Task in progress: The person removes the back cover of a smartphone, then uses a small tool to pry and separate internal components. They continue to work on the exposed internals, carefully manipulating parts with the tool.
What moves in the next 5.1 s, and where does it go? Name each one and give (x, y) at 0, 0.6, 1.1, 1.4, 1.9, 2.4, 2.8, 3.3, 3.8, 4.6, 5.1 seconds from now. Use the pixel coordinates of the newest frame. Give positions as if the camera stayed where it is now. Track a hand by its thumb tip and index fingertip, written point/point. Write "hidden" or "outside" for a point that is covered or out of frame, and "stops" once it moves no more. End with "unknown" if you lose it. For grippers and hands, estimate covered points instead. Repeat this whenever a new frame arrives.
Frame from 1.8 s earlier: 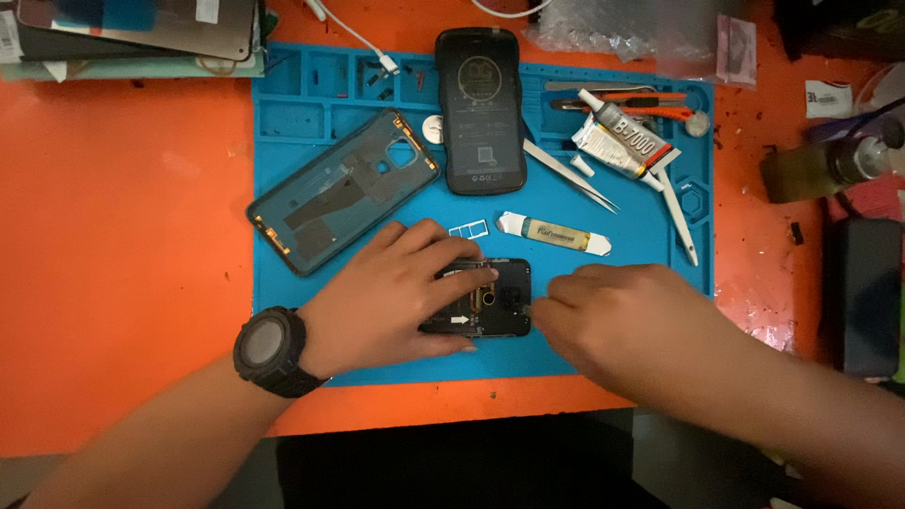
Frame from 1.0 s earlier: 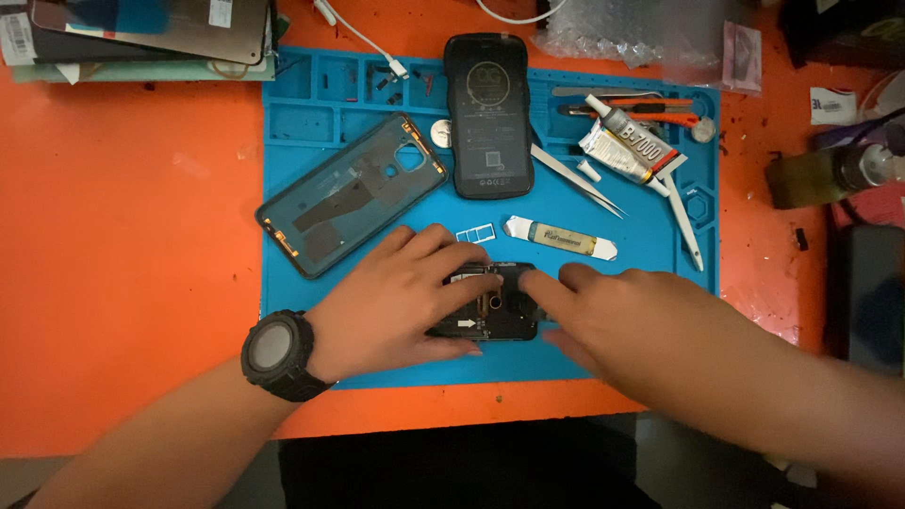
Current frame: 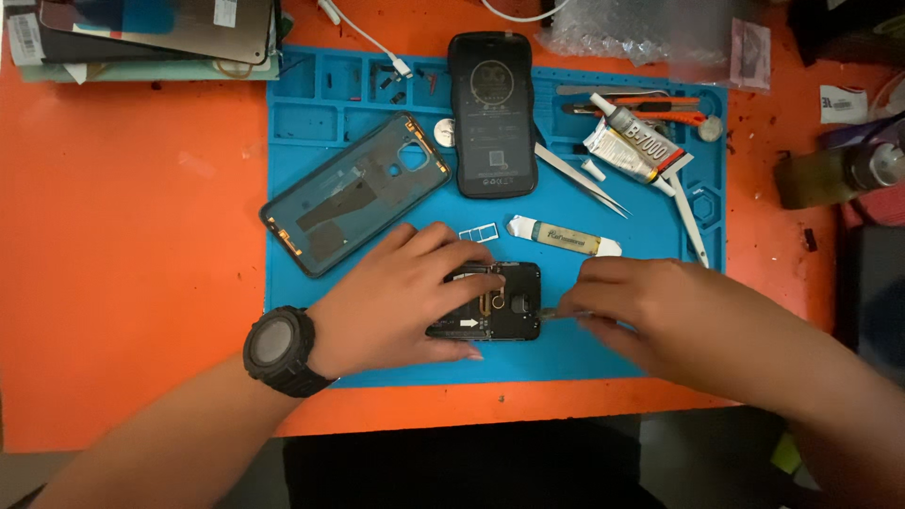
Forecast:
small screwdriver with blue cap: (577, 314) (580, 306) (618, 302) (624, 316) (622, 322) (601, 326) (559, 324) (560, 323) (560, 323) (559, 322) (599, 324)
left hand: (474, 360)/(499, 281) (486, 355)/(498, 281) (481, 350)/(494, 269) (482, 353)/(496, 270) (481, 352)/(496, 269) (485, 352)/(498, 270) (483, 344)/(493, 271) (485, 346)/(493, 276) (491, 347)/(508, 257) stops
right hand: (587, 325)/(563, 319) (570, 329)/(558, 313) (601, 313)/(595, 297) (629, 337)/(616, 314) (603, 341)/(609, 322) (580, 342)/(584, 327) (571, 331)/(577, 324) (593, 316)/(574, 319) (580, 329)/(550, 284) (568, 352)/(541, 301) (588, 343)/(570, 332)

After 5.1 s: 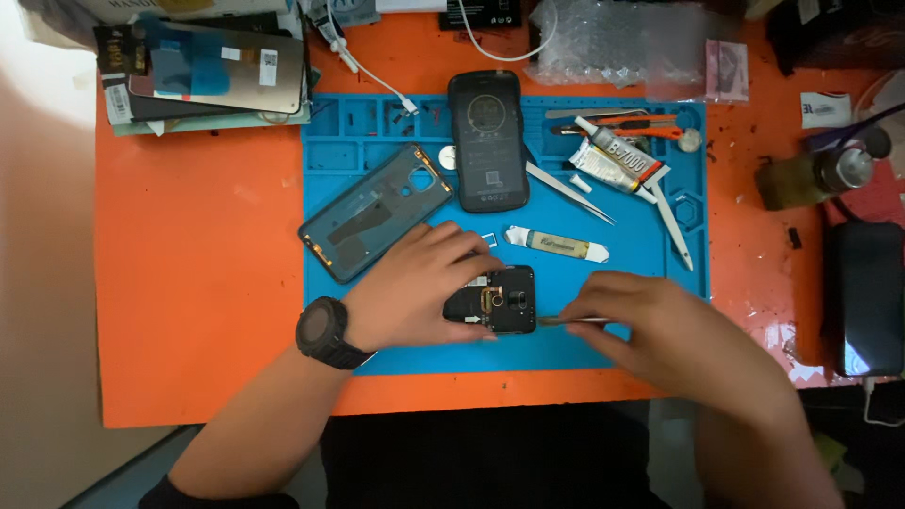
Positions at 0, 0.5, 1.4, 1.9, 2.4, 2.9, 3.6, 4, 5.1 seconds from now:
small screwdriver with blue cap: (583, 320) (574, 307) (554, 328) (522, 327) hidden hidden (545, 316) (571, 274) (521, 286)
left hand: (493, 343)/(502, 269) (483, 345)/(502, 271) (481, 331)/(492, 269) (482, 335)/(491, 270) (483, 339)/(500, 273) (487, 339)/(501, 272) (502, 334)/(504, 265) (500, 289)/(502, 261) (490, 336)/(492, 267)
right hand: (573, 335)/(559, 327) (568, 312)/(558, 305) (541, 336)/(539, 330) (532, 336)/(531, 333) (534, 330)/(524, 341) (566, 337)/(497, 314) (534, 338)/(520, 323) (550, 276)/(564, 268) (517, 304)/(538, 246)

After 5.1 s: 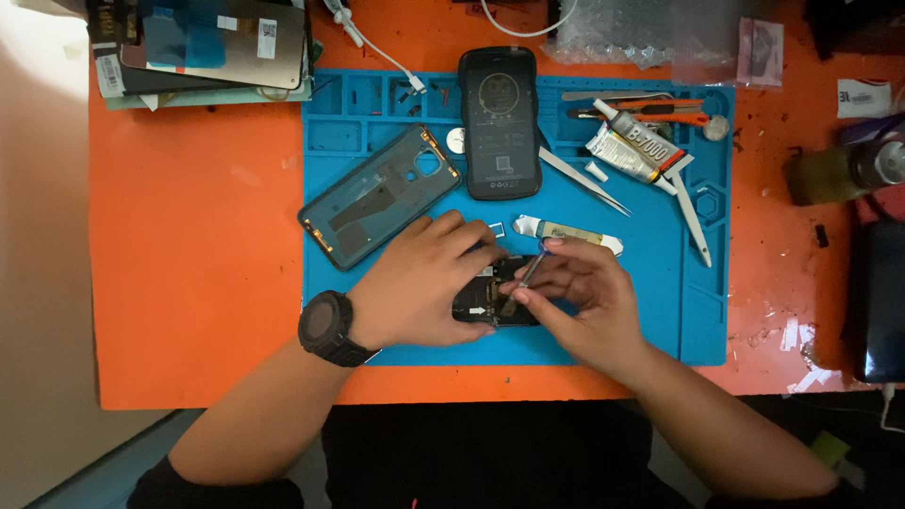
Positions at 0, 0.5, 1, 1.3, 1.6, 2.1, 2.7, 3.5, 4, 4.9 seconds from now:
black smartphone with exposed internals: (474, 294) (473, 292) (470, 292) (471, 291) (471, 292) (466, 255) (492, 238) (473, 230) (491, 248) (453, 191)
small screwdriver with blue cap: (526, 279) (517, 304) (513, 278) (531, 266) (610, 223) (592, 250) (558, 273) (576, 249) (516, 259) (550, 264)
left hand: (492, 329)/(497, 257) (489, 325)/(499, 257) (480, 339)/(496, 250) (482, 342)/(494, 251) (480, 331)/(493, 257) (496, 294)/(473, 206) (478, 236)/(474, 185) (493, 253)/(461, 178) (504, 271)/(488, 202) (434, 191)/(426, 145)
right hand: (521, 298)/(545, 237) (507, 323)/(522, 299) (508, 293)/(525, 224) (528, 276)/(548, 212) (601, 229)/(644, 173) (585, 256)/(573, 235) (549, 274)/(539, 262) (581, 243)/(561, 244) (512, 250)/(501, 229) (510, 256)/(506, 243)

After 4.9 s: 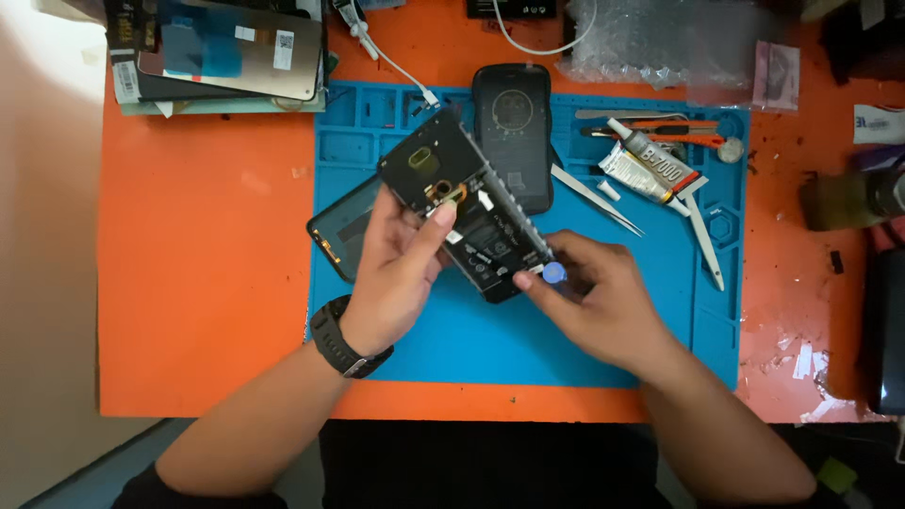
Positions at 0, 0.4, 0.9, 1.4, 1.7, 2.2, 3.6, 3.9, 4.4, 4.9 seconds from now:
black smartphone with exposed internals: (467, 205) (470, 209) (452, 209) (437, 198) (495, 210) (502, 320) (488, 298) stops
small screwdriver with blue cap: (563, 283) (586, 264) (561, 282) (555, 276) (622, 234) (602, 221) (604, 242) (574, 248) (579, 246) (581, 250)
left hand: (448, 206)/(441, 158) (426, 194)/(427, 165) (461, 223)/(414, 154) (439, 212)/(390, 146) (326, 208)/(430, 177) (524, 301)/(531, 261) (507, 256)/(508, 228) stops
right hand: (521, 273)/(518, 259) (534, 255)/(528, 241) (511, 280)/(512, 259) (520, 293)/(514, 260) (586, 231)/(574, 231) (614, 231)/(579, 205) (594, 246)/(667, 253) (549, 266)/(599, 254) (566, 261)/(613, 247) (574, 256)/(620, 258)

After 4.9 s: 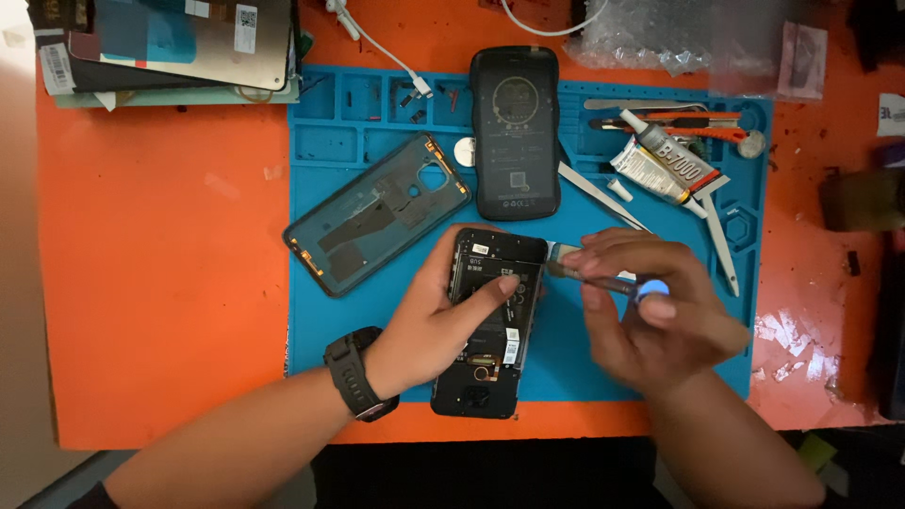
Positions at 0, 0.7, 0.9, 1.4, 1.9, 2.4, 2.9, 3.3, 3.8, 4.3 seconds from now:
small screwdriver with blue cap: (604, 281) (604, 278) (606, 272) (625, 239) (626, 239) (590, 278) (607, 265) (608, 241) (601, 249) (610, 244)
right hand: (592, 283)/(656, 300) (560, 291)/(656, 294) (574, 294)/(664, 280) (598, 252)/(695, 228) (601, 242)/(703, 223) (556, 293)/(623, 297) (602, 276)/(665, 268) (596, 246)/(668, 227) (578, 259)/(655, 237) (578, 252)/(669, 227)

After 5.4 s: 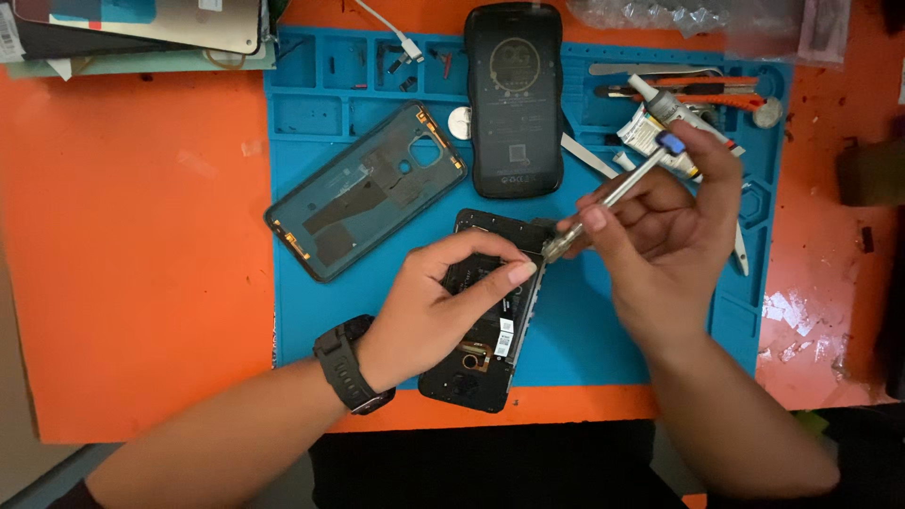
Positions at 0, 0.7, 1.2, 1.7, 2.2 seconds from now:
black smartphone with exposed internals: (485, 312) (485, 312) (485, 312) (461, 304) (453, 285)
small screwdriver with blue cap: (611, 198) (579, 223) (589, 264) (618, 195) (573, 224)
left hand: (522, 271)/(532, 260) (518, 272)/(529, 265) (527, 310)/(498, 303) (484, 283)/(458, 205) (466, 233)/(447, 159)
right hand: (588, 208)/(669, 138) (529, 277)/(523, 244) (547, 312)/(540, 296) (581, 239)/(579, 238) (564, 266)/(551, 257)

